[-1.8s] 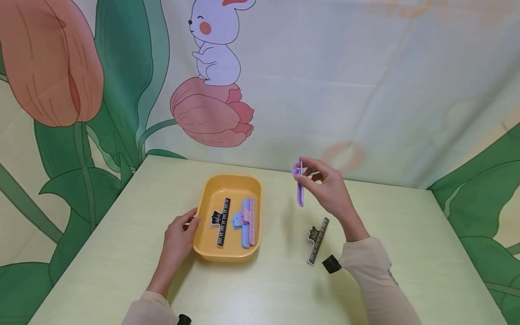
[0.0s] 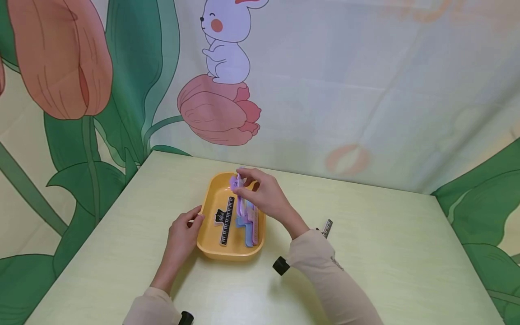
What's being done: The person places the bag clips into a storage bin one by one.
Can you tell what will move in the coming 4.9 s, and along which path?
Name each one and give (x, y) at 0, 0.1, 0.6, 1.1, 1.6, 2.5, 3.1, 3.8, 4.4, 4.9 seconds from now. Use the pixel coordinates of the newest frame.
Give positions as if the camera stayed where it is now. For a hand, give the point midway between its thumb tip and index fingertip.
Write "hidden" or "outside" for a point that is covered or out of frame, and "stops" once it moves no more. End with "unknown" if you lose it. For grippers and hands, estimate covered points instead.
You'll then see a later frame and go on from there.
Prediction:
purple bag clip: (238, 194) (235, 198) (233, 225) (238, 220) stops
right hand: (233, 180) (229, 182) (226, 193) (232, 189) (232, 174) (263, 166) (293, 170) (319, 178) (330, 188) (325, 200)

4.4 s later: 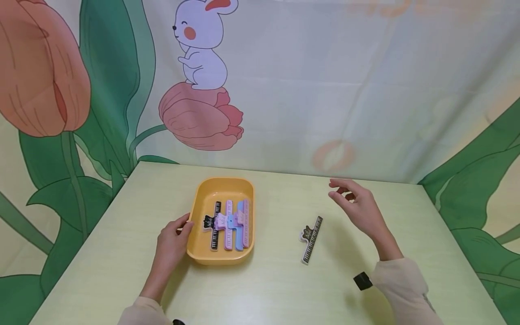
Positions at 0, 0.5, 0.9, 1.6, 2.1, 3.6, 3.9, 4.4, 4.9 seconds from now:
white and black piano-pattern bag clip: (311, 239) (311, 239) (311, 239) (309, 241) (308, 240) (313, 215) (316, 207) (322, 199) (320, 197)
right hand: (316, 185) (313, 198) (309, 207) (296, 223) (293, 224) (302, 200) (305, 193) (310, 186) (309, 184)

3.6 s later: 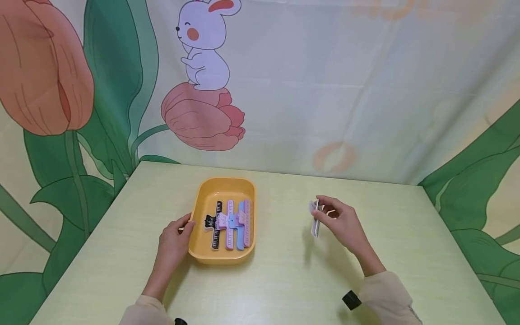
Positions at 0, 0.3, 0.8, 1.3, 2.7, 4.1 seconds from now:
white and black piano-pattern bag clip: (314, 217) (319, 210) (325, 202) (323, 200) (302, 198) (244, 204)
right hand: (302, 200) (305, 193) (311, 186) (310, 185) (289, 184) (238, 189)

